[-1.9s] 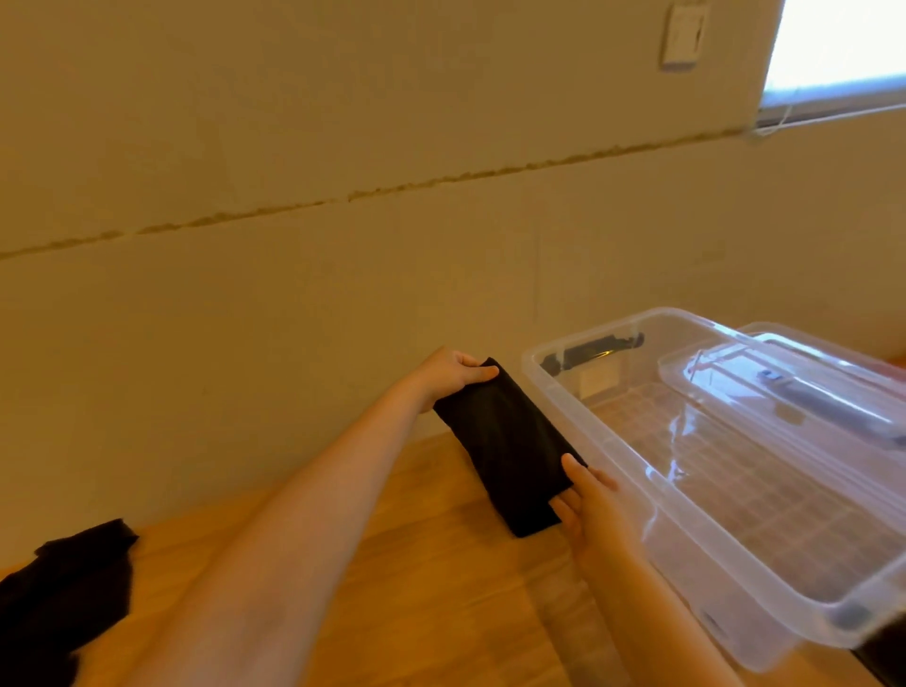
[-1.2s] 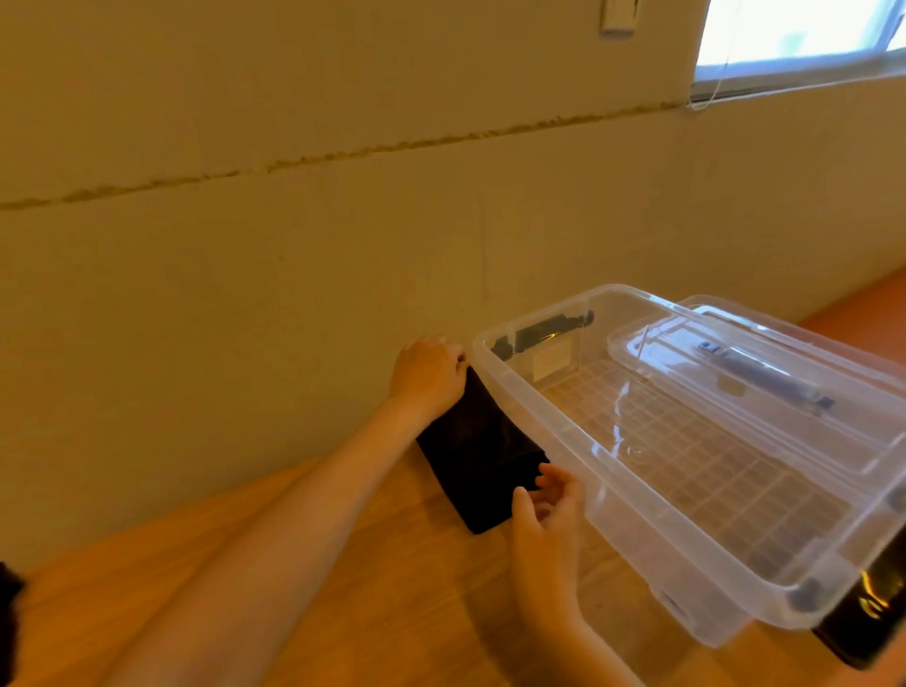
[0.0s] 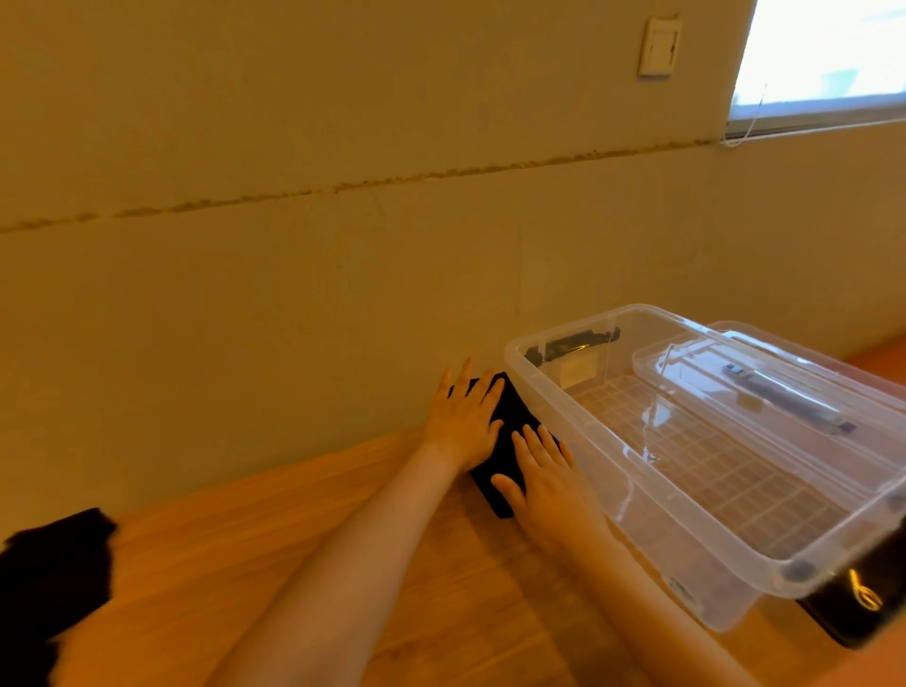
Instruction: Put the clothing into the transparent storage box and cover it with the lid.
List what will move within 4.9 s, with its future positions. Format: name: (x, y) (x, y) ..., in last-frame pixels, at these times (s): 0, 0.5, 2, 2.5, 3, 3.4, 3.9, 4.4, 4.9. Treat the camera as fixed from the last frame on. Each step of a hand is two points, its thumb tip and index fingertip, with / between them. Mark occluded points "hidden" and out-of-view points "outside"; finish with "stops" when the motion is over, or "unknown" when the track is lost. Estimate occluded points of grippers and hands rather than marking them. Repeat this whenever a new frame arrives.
thin black shirt: (21, 637) (21, 637) (21, 637) outside outside outside (172, 436) (176, 518) (210, 488)
left hand: (504, 413)/(499, 372) (494, 439)/(485, 398) outside outside outside outside outside outside/(17, 297) (157, 336)/(167, 322)
right hand: (505, 475)/(513, 418) (493, 500)/(503, 437) outside outside outside outside (190, 264)/(234, 269) (42, 259)/(70, 282) (81, 174)/(87, 201)

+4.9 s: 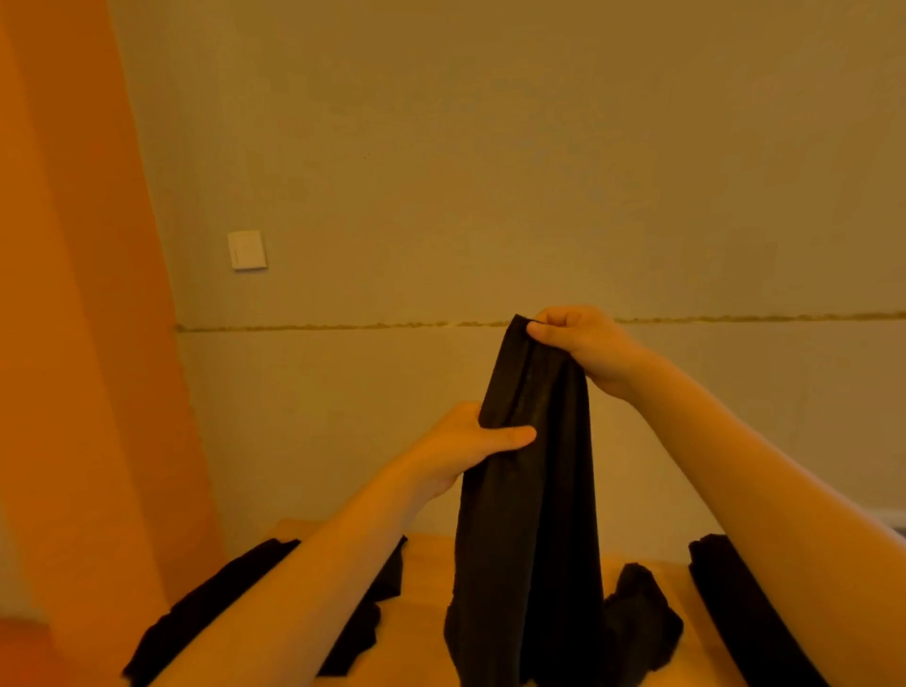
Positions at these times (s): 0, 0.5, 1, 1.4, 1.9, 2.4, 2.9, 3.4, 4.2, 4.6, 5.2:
thin black shirt: (531, 538) (552, 500) (535, 423) (516, 388) (534, 376) (515, 376) (505, 371) (525, 355) (534, 374) (526, 371) (543, 362)
left hand: (535, 425)/(538, 416) (476, 445)/(481, 448) (371, 267)/(355, 296) (344, 224)/(342, 243) (330, 199)/(343, 202) (326, 185)/(324, 195) (312, 172)/(320, 175) (298, 190)/(310, 190) (312, 217)/(320, 222) (303, 209)/(315, 214) (269, 170)/(276, 172)
right hand: (522, 326)/(525, 342) (654, 260)/(648, 279) (705, 180)/(698, 192) (723, 169)/(709, 173) (739, 152)/(734, 161) (737, 154)/(729, 163) (752, 166)/(738, 170) (752, 139)/(743, 134) (751, 158)/(742, 168) (752, 159)/(749, 168) (813, 99)/(820, 106)

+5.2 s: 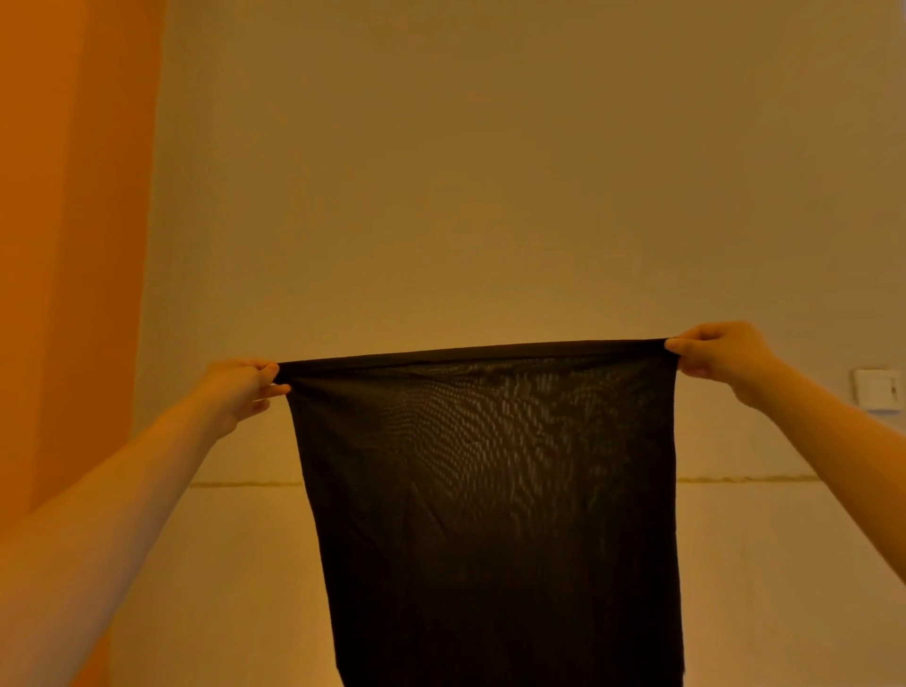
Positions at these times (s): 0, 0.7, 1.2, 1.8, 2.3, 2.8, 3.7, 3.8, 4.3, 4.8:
thin black shirt: (498, 545) (501, 523) (490, 506) (510, 686) outside outside outside outside stops
left hand: (275, 366)/(281, 369) (348, 425)/(348, 429) (334, 369)/(341, 369) (292, 558)/(307, 549) (224, 684)/(251, 666) outside outside outside outside outside
right hand: (668, 343)/(673, 349) (634, 404)/(633, 407) (627, 357)/(623, 363) (719, 560)/(690, 542) outside/(818, 683) outside outside outside outside outside

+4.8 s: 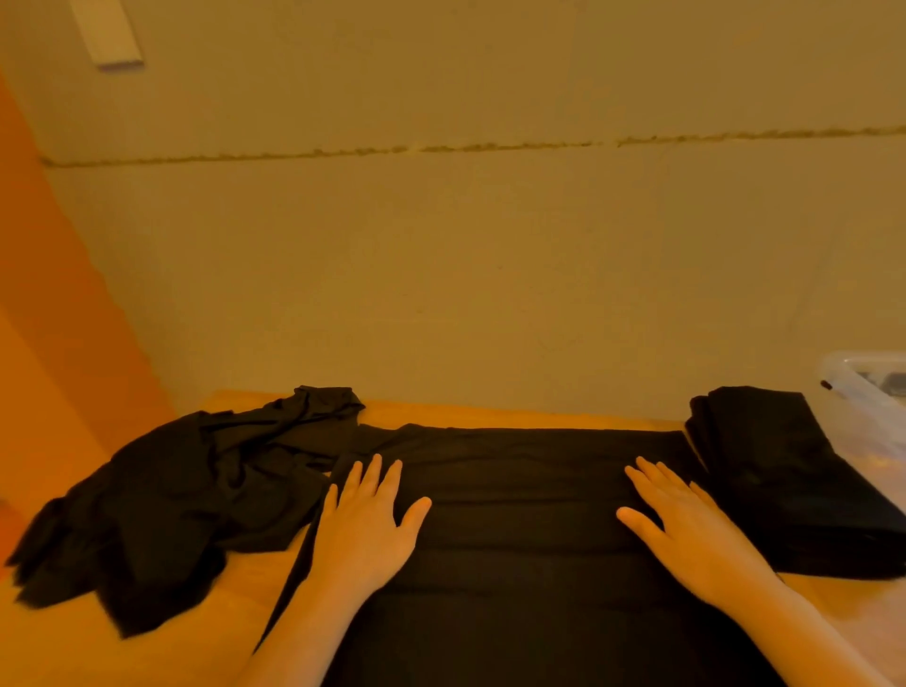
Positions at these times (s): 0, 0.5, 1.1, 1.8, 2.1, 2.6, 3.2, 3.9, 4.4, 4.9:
thin black shirt: (527, 567) (527, 567) (527, 567) (527, 567) (527, 567) (527, 567) (528, 604) (529, 432) (483, 387) (516, 437)
left hand: (426, 490)/(395, 448) (480, 461)/(461, 422) (438, 450)/(413, 421) (403, 580)/(381, 515) outside/(376, 623) outside outside outside/(40, 205) outside outside
right hand: (613, 502)/(621, 453) (518, 477)/(519, 432) (589, 464)/(599, 425) (623, 602)/(625, 521) outside/(628, 626) outside outside outside outside outside

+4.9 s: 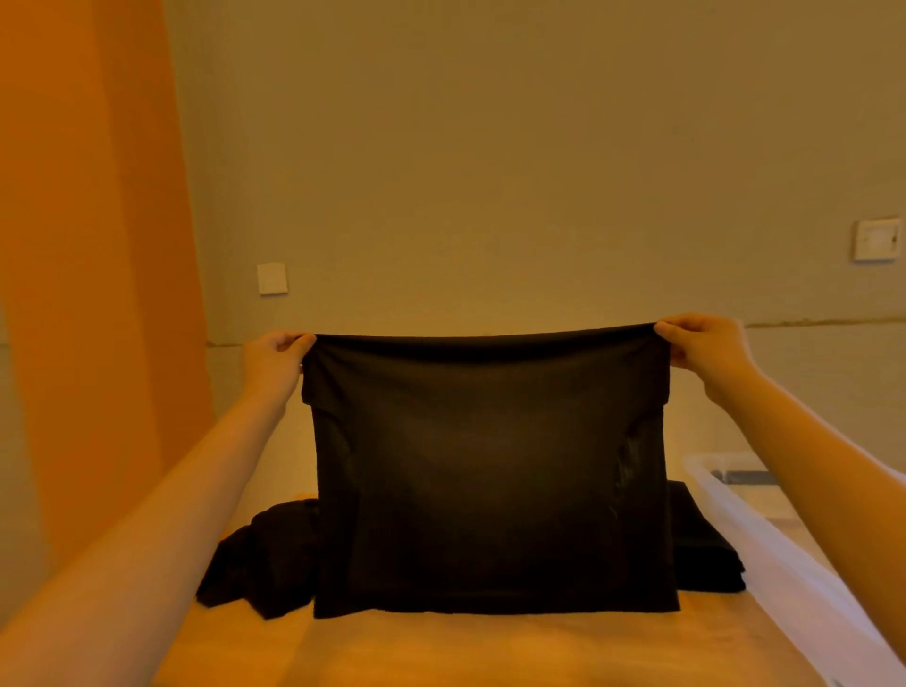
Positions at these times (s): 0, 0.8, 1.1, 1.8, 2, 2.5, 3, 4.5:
thin black shirt: (490, 472) (488, 447) (490, 509) (508, 609) (508, 609) (508, 609) (508, 609) (512, 629)
left hand: (309, 331)/(312, 329) (279, 313)/(292, 333) (321, 378)/(333, 391) (443, 550)/(427, 529) (448, 561)/(435, 540) (479, 650)/(483, 600) outside/(438, 642) (351, 645)/(366, 666)
right hand: (657, 323)/(653, 322) (664, 305)/(656, 314) (617, 375)/(614, 382) (546, 560)/(550, 533) (566, 573)/(572, 543) (536, 656)/(521, 603) outside/(548, 636) outside

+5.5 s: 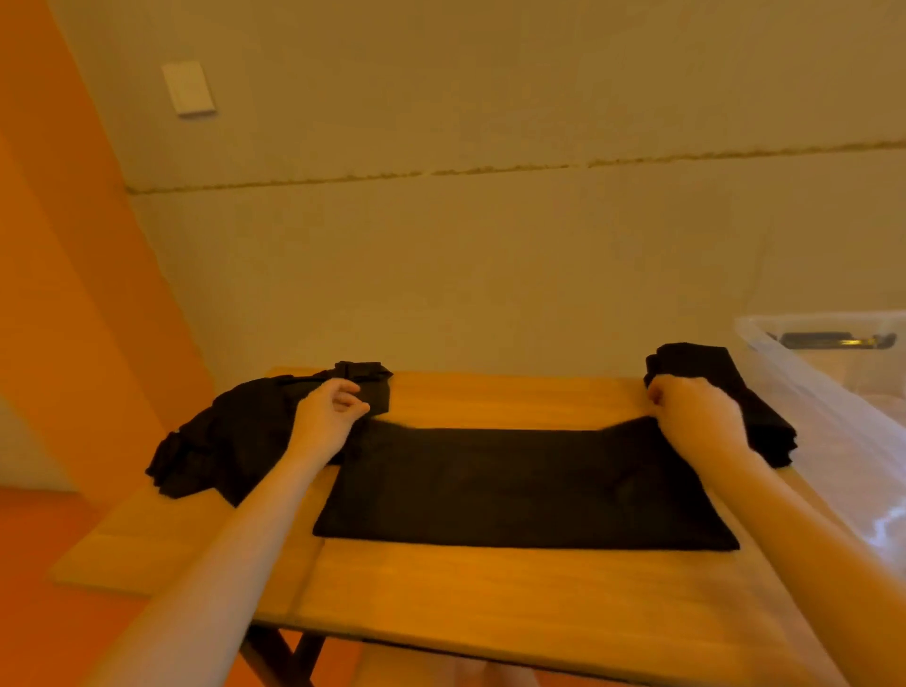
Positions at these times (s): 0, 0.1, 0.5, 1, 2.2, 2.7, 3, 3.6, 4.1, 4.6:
thin black shirt: (521, 486) (519, 490) (513, 496) (503, 500) (487, 516) (470, 505) (479, 510) (479, 510) (493, 511) (552, 491)
left hand: (365, 401)/(362, 391) (358, 413)/(358, 403) (364, 428)/(355, 418) (349, 437)/(346, 432) (288, 455)/(289, 445) (375, 470)/(372, 442) (389, 529)/(379, 470) (414, 574)/(434, 510) (454, 503)/(415, 463) (466, 421)/(449, 387)
right hand: (657, 398)/(653, 393) (650, 418)/(646, 410) (626, 442)/(628, 414) (622, 449)/(620, 417) (618, 420)/(619, 411) (536, 453)/(526, 413) (558, 481)/(556, 436) (554, 556)/(509, 495) (507, 501)/(492, 458) (626, 494)/(625, 450)

